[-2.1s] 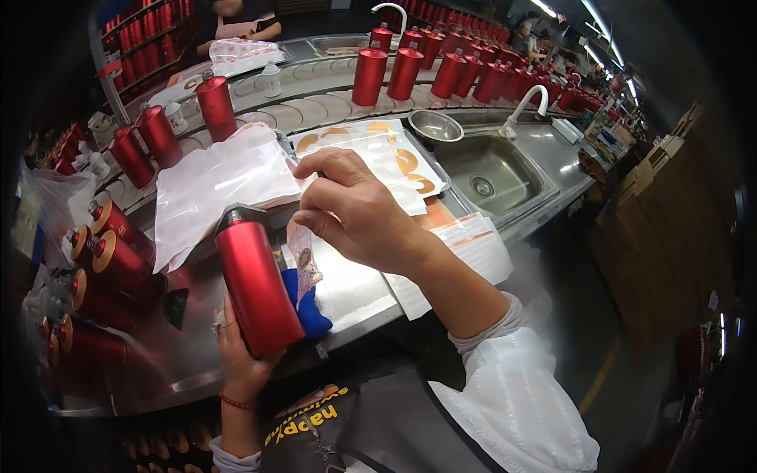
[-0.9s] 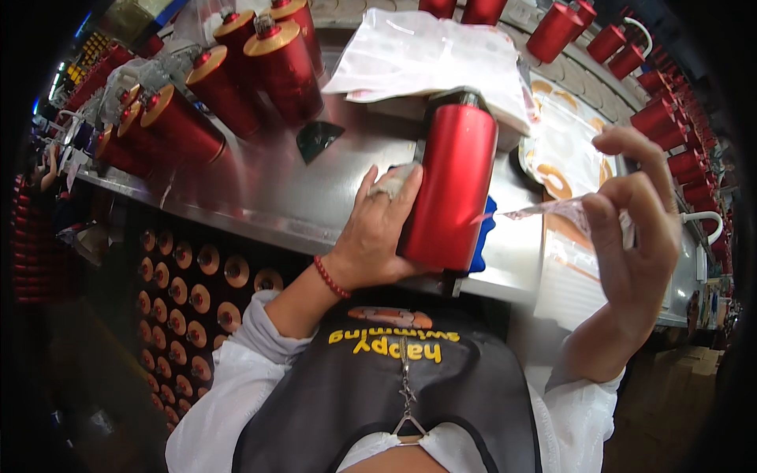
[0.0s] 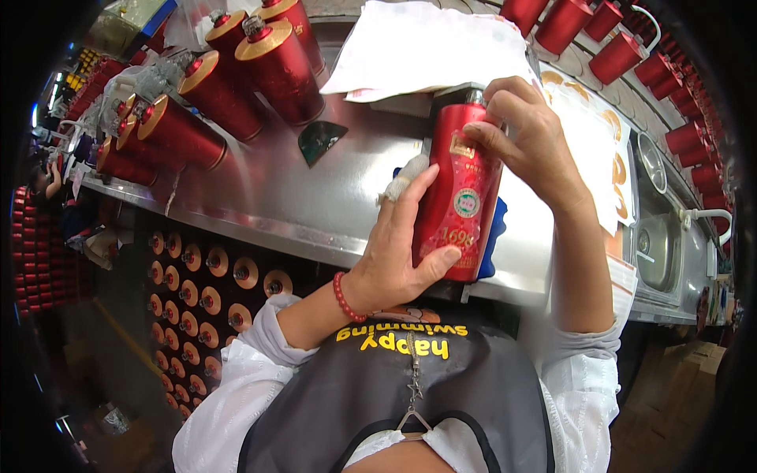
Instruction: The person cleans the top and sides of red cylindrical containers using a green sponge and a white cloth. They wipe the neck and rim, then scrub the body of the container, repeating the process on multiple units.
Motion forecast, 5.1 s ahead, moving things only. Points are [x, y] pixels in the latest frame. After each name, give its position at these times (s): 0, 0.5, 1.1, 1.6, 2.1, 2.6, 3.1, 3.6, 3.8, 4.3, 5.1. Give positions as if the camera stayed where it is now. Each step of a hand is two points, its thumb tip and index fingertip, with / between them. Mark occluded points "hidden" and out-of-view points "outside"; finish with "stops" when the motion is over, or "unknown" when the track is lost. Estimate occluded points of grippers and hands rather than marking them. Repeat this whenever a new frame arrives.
left hand: [458, 253]/[432, 169] [473, 203]/[476, 137] [451, 229]/[444, 143] [447, 259]/[433, 155] [450, 241]/[444, 151] [472, 199]/[473, 136] [463, 153]/[443, 106] [449, 194]/[430, 119] [448, 247]/[428, 136] [446, 260]/[428, 144] [378, 141]/[379, 122]
right hand: [474, 125]/[494, 119] [478, 176]/[487, 132] [487, 225]/[514, 164] [473, 261]/[501, 182] [482, 240]/[510, 169] [479, 196]/[489, 145] [489, 173]/[510, 129] [492, 208]/[514, 147] [470, 253]/[505, 172] [462, 264]/[502, 176] [482, 169]/[490, 150]

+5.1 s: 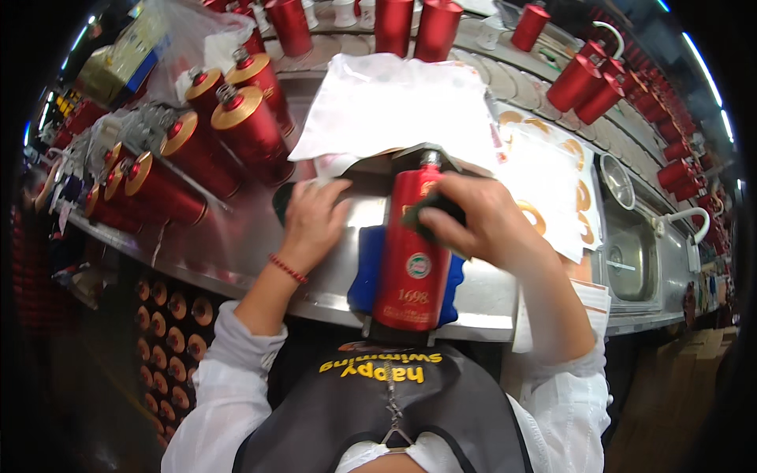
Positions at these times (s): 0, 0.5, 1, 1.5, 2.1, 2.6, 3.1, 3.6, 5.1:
dark green scraper: [283, 201] [294, 202] [395, 223] [379, 272] [363, 298] [351, 284] [394, 219] [382, 199] hidden
dark green scraper: [431, 215] [440, 224] [447, 232] [445, 279] [461, 308] [400, 306] [453, 229] [472, 205] [460, 319]
left hand: [341, 201]/[341, 183] [294, 213]/[277, 191] [394, 218]/[389, 198] [377, 264]/[369, 239] [372, 288]/[365, 266] [360, 275]/[353, 254] [398, 215]/[394, 193] [393, 191]/[387, 173] [400, 320]/[378, 241]
right hand: [433, 226]/[439, 207] [409, 288]/[401, 276] [451, 222]/[454, 195] [450, 269]/[456, 240] [459, 299]/[466, 275] [421, 319]/[408, 307] [446, 221]/[454, 211] [467, 191]/[471, 172] [438, 319]/[436, 305]

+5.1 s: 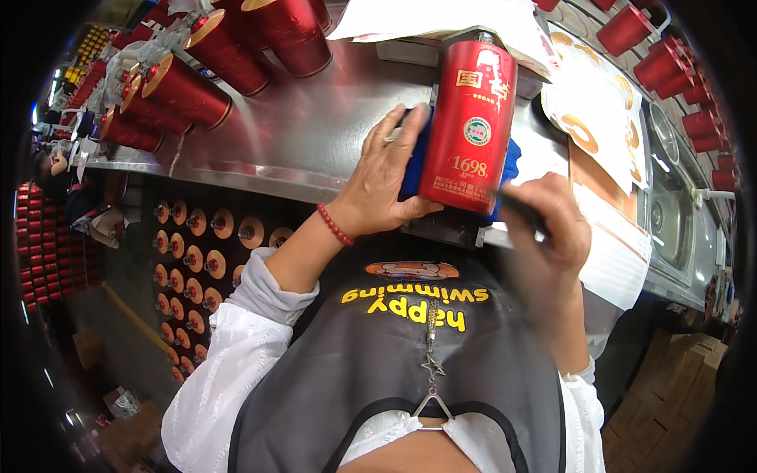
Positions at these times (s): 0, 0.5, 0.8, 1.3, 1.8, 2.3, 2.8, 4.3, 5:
dark green scraper: [520, 210] [522, 196] [532, 194] hidden hidden hidden hidden hidden hidden
thin gold strip: hidden hidden hidden [606, 231] [597, 230] [522, 207] [466, 206] [452, 201] [463, 205]
left hand: [446, 212]/[427, 115] [454, 210]/[449, 115] [451, 209]/[432, 121] [446, 203]/[418, 113] [443, 203]/[412, 114] [455, 215]/[447, 119] [440, 196]/[424, 194] [394, 150]/[419, 192] [437, 186]/[418, 190]
right hand: [493, 211]/[496, 185] [502, 190]/[506, 176] [522, 177]/[523, 173] [613, 252]/[613, 235] [605, 241]/[606, 241] [549, 233]/[553, 227] [488, 211]/[498, 213] [499, 207]/[505, 217] [486, 210]/[502, 218]

